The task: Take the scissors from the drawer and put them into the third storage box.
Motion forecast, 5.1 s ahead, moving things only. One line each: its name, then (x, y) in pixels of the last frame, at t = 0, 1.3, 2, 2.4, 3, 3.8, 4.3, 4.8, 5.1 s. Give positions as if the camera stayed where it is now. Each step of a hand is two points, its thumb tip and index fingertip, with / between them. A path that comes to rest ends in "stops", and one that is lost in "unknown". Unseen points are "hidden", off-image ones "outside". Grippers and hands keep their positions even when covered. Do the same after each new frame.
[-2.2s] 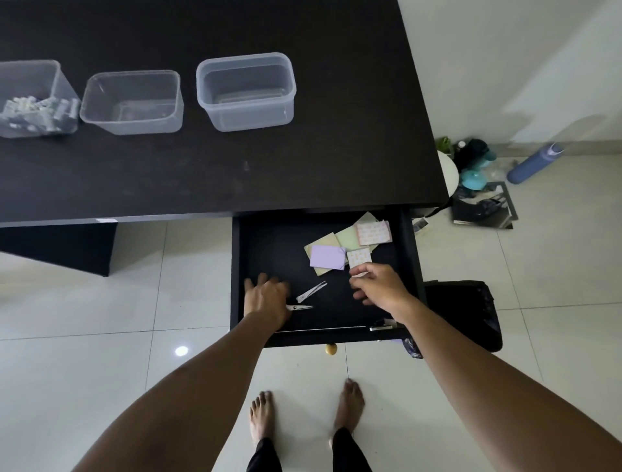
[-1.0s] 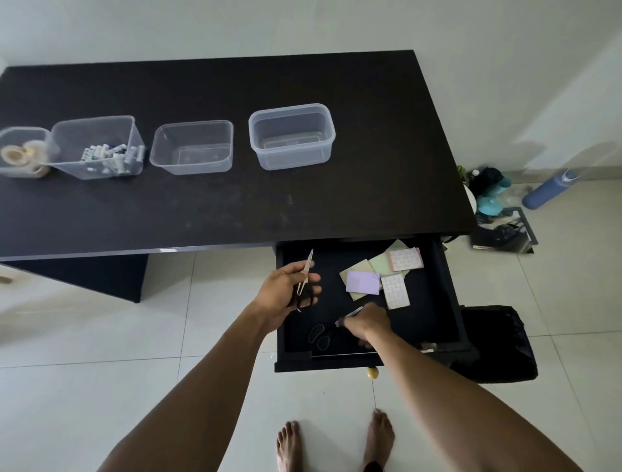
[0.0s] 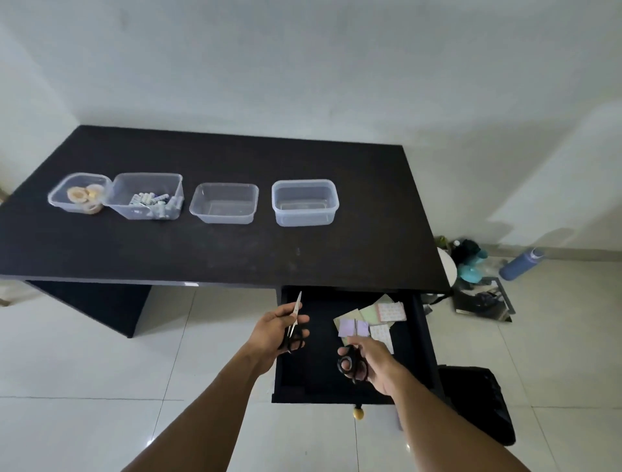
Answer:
small black-handled scissors: (294, 327) (172, 232) (198, 204) (231, 187) (228, 200) (217, 206) stops
large black-handled scissors: (355, 354) (220, 218) (238, 188) (251, 202) (250, 208) (237, 200) (236, 194) (227, 185) (233, 207)
left hand: (293, 317)/(301, 310) (151, 229)/(165, 208) (187, 193)/(193, 178) (216, 189)/(230, 181) (215, 191)/(224, 177) (211, 239)/(191, 221) (211, 233)/(191, 215) stops
right hand: (351, 343)/(346, 350) (209, 213)/(200, 207) (229, 181)/(224, 176) (242, 194)/(239, 191) (242, 199)/(238, 195) (228, 194)/(224, 192) (227, 189)/(224, 188) (227, 187)/(217, 186) (230, 193)/(222, 195)

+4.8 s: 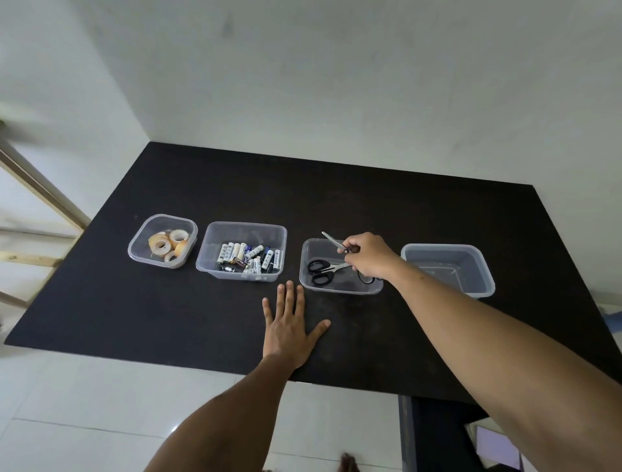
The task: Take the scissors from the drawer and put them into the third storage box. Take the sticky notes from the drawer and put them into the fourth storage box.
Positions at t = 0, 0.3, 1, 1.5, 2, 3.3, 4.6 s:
large black-handled scissors: (348, 251) (348, 276) stops
yellow sticky note pad: hidden hidden hidden hidden outside (518, 442) (527, 441)
left hand: (327, 318)/(298, 284) (326, 318)/(297, 284) (322, 327)/(305, 306) (377, 400)/(363, 389) outside (515, 463)/(490, 444) (517, 438)/(510, 439)
right hand: (352, 258)/(339, 255) (351, 262)/(336, 261) (364, 296)/(354, 287) (430, 422)/(420, 415) outside outside/(555, 458) outside/(565, 464)

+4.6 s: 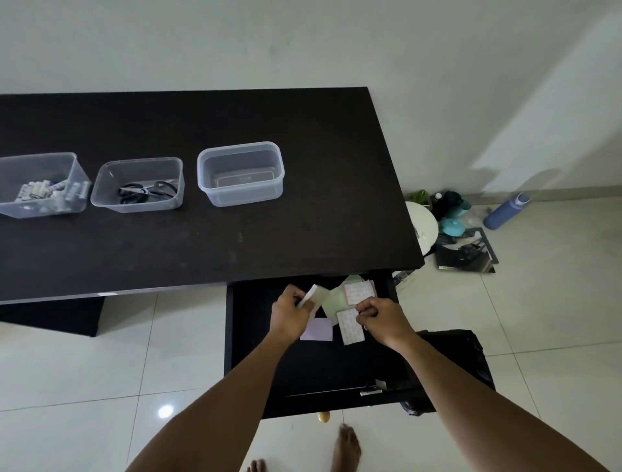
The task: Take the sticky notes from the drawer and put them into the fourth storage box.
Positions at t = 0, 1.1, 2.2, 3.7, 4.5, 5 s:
yellow sticky note pad: (314, 298) (275, 307) (266, 323) (278, 323) (276, 338) (270, 343)
green sticky note pad: (334, 304) (327, 313) (299, 318) (276, 300) (274, 316) (266, 321)
thin green sticky note pad: (353, 279) (353, 279) (353, 279) (343, 289) (338, 307) (324, 317)
left hand: (312, 299)/(306, 301) (260, 309)/(266, 288) (248, 321)/(261, 301) (266, 300)/(268, 284) (262, 315)/(265, 299) (255, 319)/(257, 304)
right hand: (360, 318)/(357, 312) (340, 307)/(325, 294) (319, 292)/(313, 289) (338, 300)/(352, 276) (330, 318)/(348, 284) (329, 316)/(322, 311)

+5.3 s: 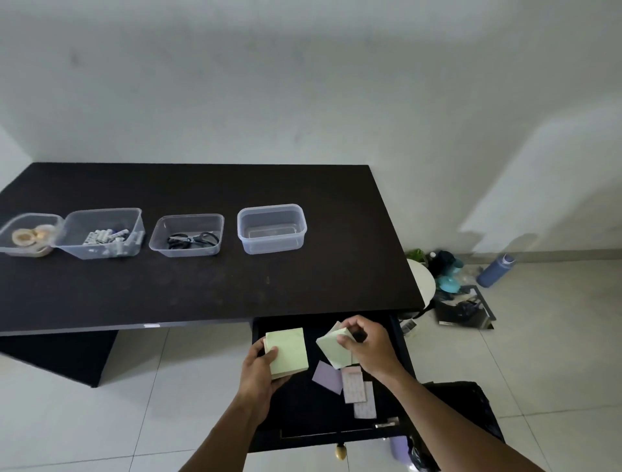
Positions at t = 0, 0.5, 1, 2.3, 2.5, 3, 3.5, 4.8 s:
yellow sticky note pad: (288, 374) (290, 366) (288, 368) (304, 361) (301, 359) (291, 362) (280, 374) hidden
green sticky note pad: (287, 351) (287, 342) (286, 361) (305, 357) (301, 356) (291, 360) (280, 371) hidden
thin green sticky note pad: (336, 347) (313, 340) (303, 345) (303, 337) (300, 336) (289, 341) (278, 351) (300, 366)
purple sticky note pad: (328, 377) (328, 377) (328, 377) (328, 377) (328, 377) (324, 375) (318, 362) (297, 342)
left hand: (275, 353)/(275, 340) (285, 342)/(289, 329) (294, 346)/(289, 330) (293, 343)/(295, 317) (290, 343)/(291, 316) (279, 347)/(280, 320) (270, 357)/(270, 330) (290, 350)/(290, 328)
right hand: (340, 338)/(341, 332) (318, 319)/(323, 318) (313, 328)/(313, 315) (346, 320)/(336, 319) (354, 351)/(355, 345) (333, 389)/(326, 358) (323, 367)/(321, 361) (303, 336)/(294, 325)

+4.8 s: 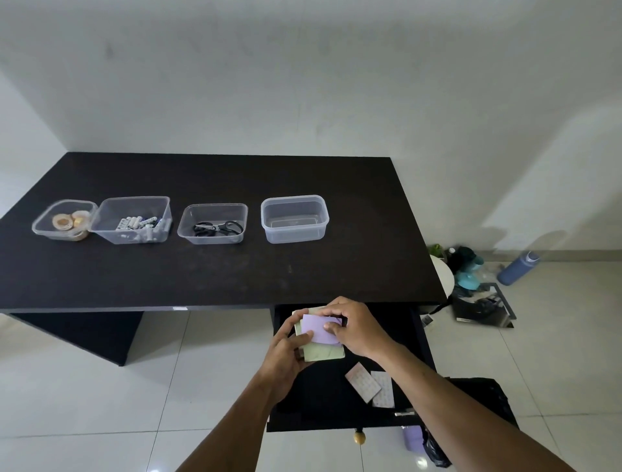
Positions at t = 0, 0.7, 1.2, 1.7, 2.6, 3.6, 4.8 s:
purple sticky note pad: (321, 329) (322, 320) (323, 317) (320, 320) (318, 322) (313, 327) (320, 335)
pink sticky note pad: (363, 381) (363, 381) (363, 381) (363, 381) (357, 374) (335, 317) (325, 321)
left hand: (314, 336)/(313, 315) (317, 329)/(313, 304) (316, 324)/(311, 298) (314, 327)/(312, 304) (309, 332)/(307, 308) (312, 333)/(310, 312) (307, 317)/(315, 307)
right hand: (326, 323)/(317, 313) (325, 358)/(324, 296) (319, 353)/(324, 298) (318, 350)/(324, 308) (358, 392)/(359, 360) (345, 318)/(340, 311) (330, 343)/(325, 312)

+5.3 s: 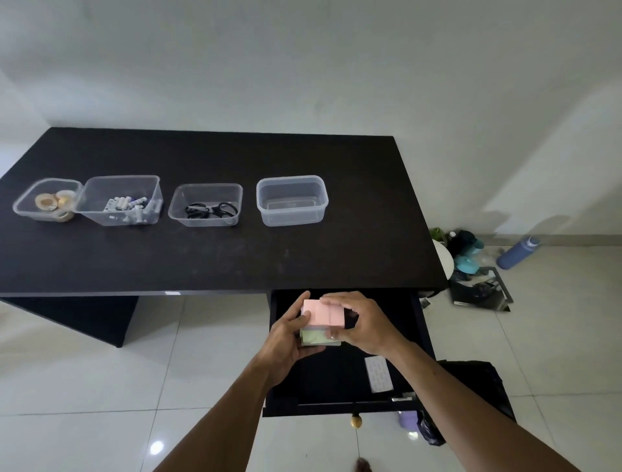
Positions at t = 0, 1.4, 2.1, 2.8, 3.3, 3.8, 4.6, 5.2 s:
yellow sticky note pad: (320, 345) (321, 345) (322, 345) (319, 347) (319, 342) (309, 341) (267, 242) hidden
thin green sticky note pad: (317, 337) (321, 337) (321, 337) (317, 340) (319, 336) (309, 335) (268, 236) (294, 185)
pink sticky note pad: (323, 313) (322, 319) (317, 324) (314, 329) (317, 327) (308, 326) (263, 225) (293, 175)
purple sticky note pad with white back: (378, 374) (334, 295) (322, 306) (321, 313) (319, 310) (310, 309) (264, 205) (293, 161)
left hand: (310, 313)/(312, 294) (309, 313)/(314, 295) (295, 300)/(321, 307) (307, 305)/(307, 297) (313, 312)/(314, 302) (302, 307)/(300, 288) (259, 207)/(262, 196) (289, 165)/(285, 158)
right hand: (326, 333)/(322, 299) (341, 307)/(347, 287) (327, 322)/(336, 301) (328, 335)/(334, 314) (327, 307)/(337, 288) (320, 305)/(322, 284) (280, 202)/(290, 181) (301, 157)/(309, 147)

